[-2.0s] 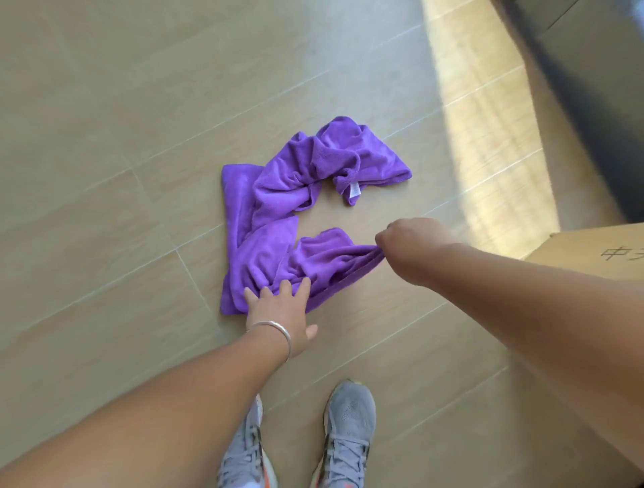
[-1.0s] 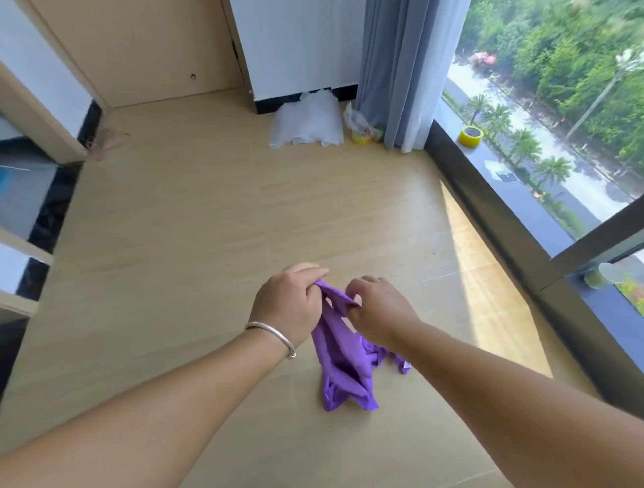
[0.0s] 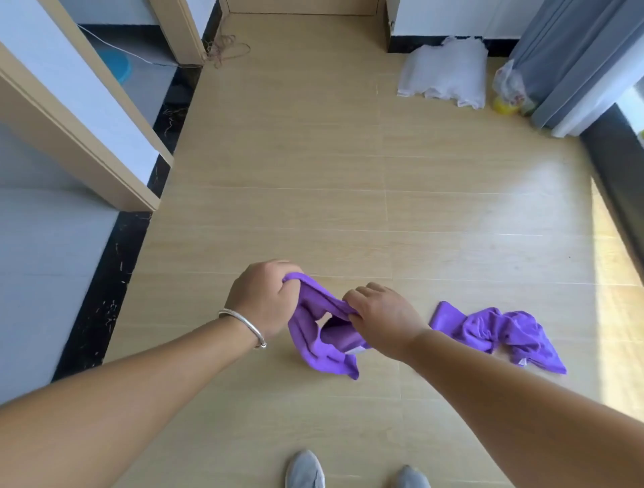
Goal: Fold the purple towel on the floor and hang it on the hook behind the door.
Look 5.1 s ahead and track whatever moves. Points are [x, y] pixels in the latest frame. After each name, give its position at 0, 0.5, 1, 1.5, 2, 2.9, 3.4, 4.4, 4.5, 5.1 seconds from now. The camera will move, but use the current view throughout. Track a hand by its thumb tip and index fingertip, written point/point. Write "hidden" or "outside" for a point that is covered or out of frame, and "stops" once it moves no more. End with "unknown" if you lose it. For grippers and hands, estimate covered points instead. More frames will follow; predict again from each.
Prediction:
purple towel: [324, 337] [299, 316] [334, 258] [339, 158] [321, 260] [314, 352] [311, 338] [312, 335] [313, 339] [331, 338]
left hand: [285, 281]/[299, 296] [221, 308]/[236, 312] [237, 215]/[248, 224] [223, 121]/[239, 130] [230, 305]/[257, 290] [261, 376]/[263, 383] [267, 334]/[258, 317] [274, 387]/[274, 371] [270, 385]/[273, 369] [245, 331]/[254, 321]
right hand: [350, 311]/[347, 305] [402, 319]/[393, 317] [435, 203]/[426, 201] [460, 112]/[440, 112] [410, 303]/[404, 307] [373, 352]/[373, 355] [349, 330]/[342, 313] [358, 374]/[350, 359] [359, 376]/[353, 363] [389, 338]/[382, 340]

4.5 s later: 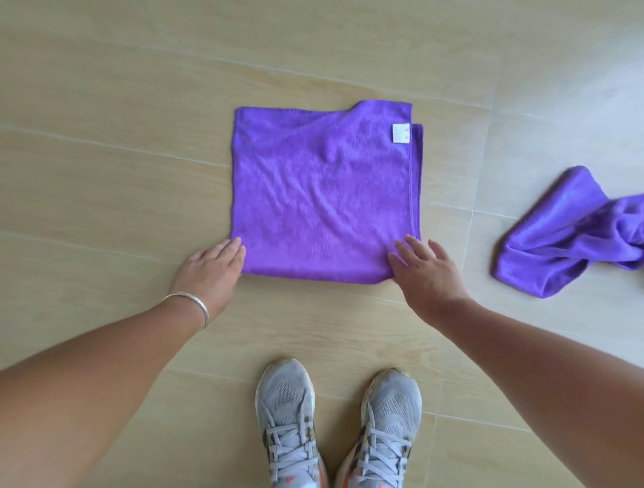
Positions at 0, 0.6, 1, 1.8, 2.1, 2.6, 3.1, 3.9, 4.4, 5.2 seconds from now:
purple towel: [326, 194] [413, 150] hidden hidden hidden hidden hidden hidden hidden hidden
left hand: [238, 263]/[246, 237] [100, 81]/[150, 70] unknown
right hand: [400, 271]/[391, 248] [639, 179]/[602, 186] unknown

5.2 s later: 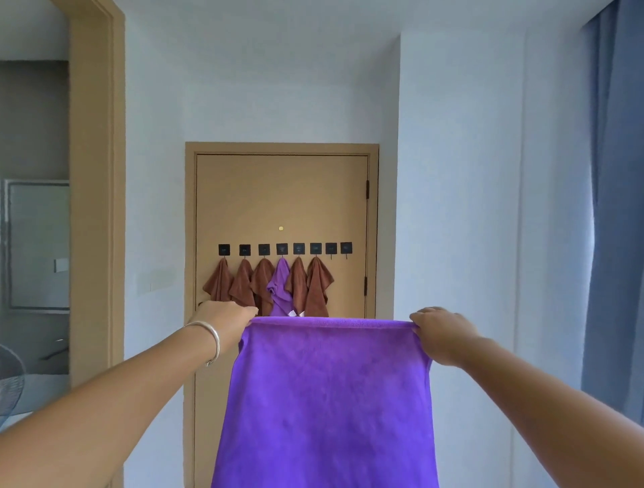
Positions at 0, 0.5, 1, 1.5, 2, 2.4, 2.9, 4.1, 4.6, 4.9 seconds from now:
purple towel: [328, 405] [304, 344] [308, 321] [327, 306] [324, 292] [323, 280] [328, 273] [335, 275] [334, 278] [327, 277]
left hand: [234, 320]/[243, 320] [240, 293]/[243, 298] [254, 289]/[257, 290] [279, 281]/[281, 282] [286, 268]/[298, 259] [296, 259]/[299, 262] [303, 261]/[310, 260] [329, 276]/[330, 269] [323, 280]/[324, 276] [323, 261]/[325, 261]
right hand: [417, 320]/[417, 328] [374, 294]/[374, 302] [360, 285]/[359, 292] [366, 277]/[365, 282] [361, 268]/[360, 273] [360, 258]/[354, 260] [353, 256]/[346, 258] [336, 276]/[335, 265] [339, 280]/[337, 272] [349, 272]/[349, 268]

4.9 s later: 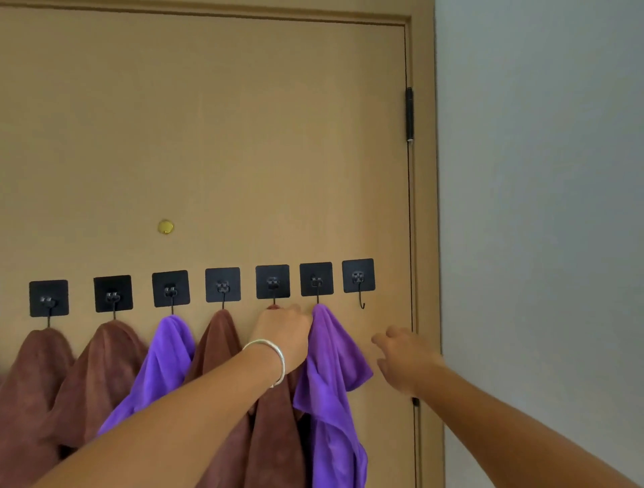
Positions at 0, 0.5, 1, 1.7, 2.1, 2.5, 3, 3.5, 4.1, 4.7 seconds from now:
left hand: [296, 326]/[302, 324] [360, 338]/[363, 312] [566, 413]/[589, 356] unknown
right hand: [378, 355]/[373, 337] [449, 349]/[441, 327] outside unknown

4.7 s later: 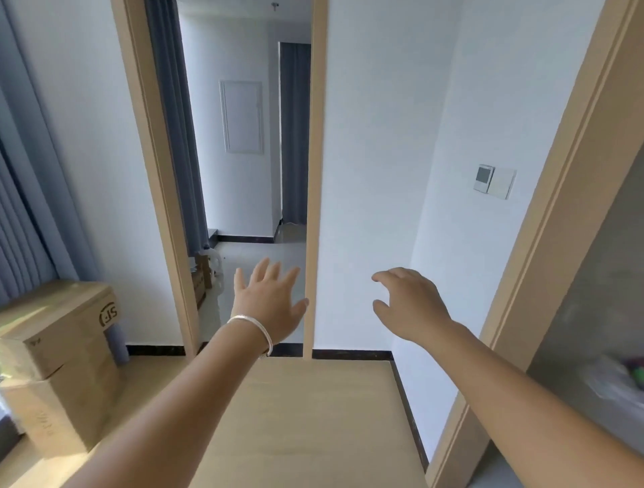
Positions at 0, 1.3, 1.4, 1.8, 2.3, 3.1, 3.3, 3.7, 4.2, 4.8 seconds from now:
left hand: [308, 293]/[298, 260] [263, 252]/[252, 239] [259, 250]/[247, 238] [210, 254]/[191, 244] [102, 275]/[70, 271] [3, 401]/outside [39, 416]/[9, 453] [108, 469]/outside outside outside
right hand: [378, 295]/[373, 271] [297, 245]/[295, 233] [292, 244]/[288, 233] [247, 244]/[240, 235] [128, 256]/[112, 246] outside [3, 382]/outside [80, 442]/[49, 474] outside outside

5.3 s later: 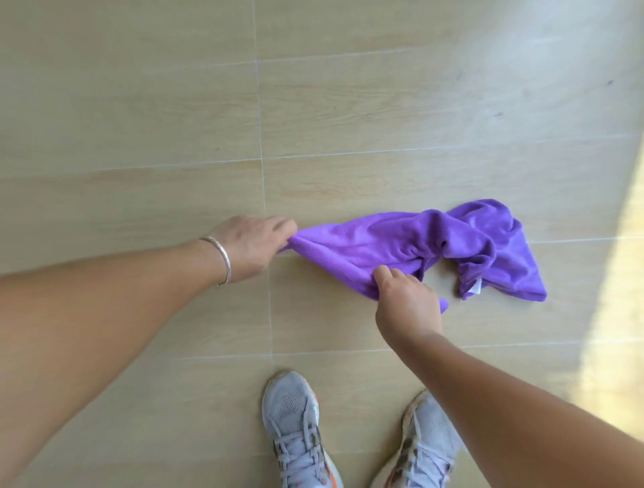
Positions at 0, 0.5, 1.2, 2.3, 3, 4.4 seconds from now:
purple towel: [428, 241] [376, 172] outside [292, 222] [288, 197] [201, 156]
left hand: [287, 239]/[283, 237] outside unknown
right hand: [394, 297]/[381, 286] outside unknown

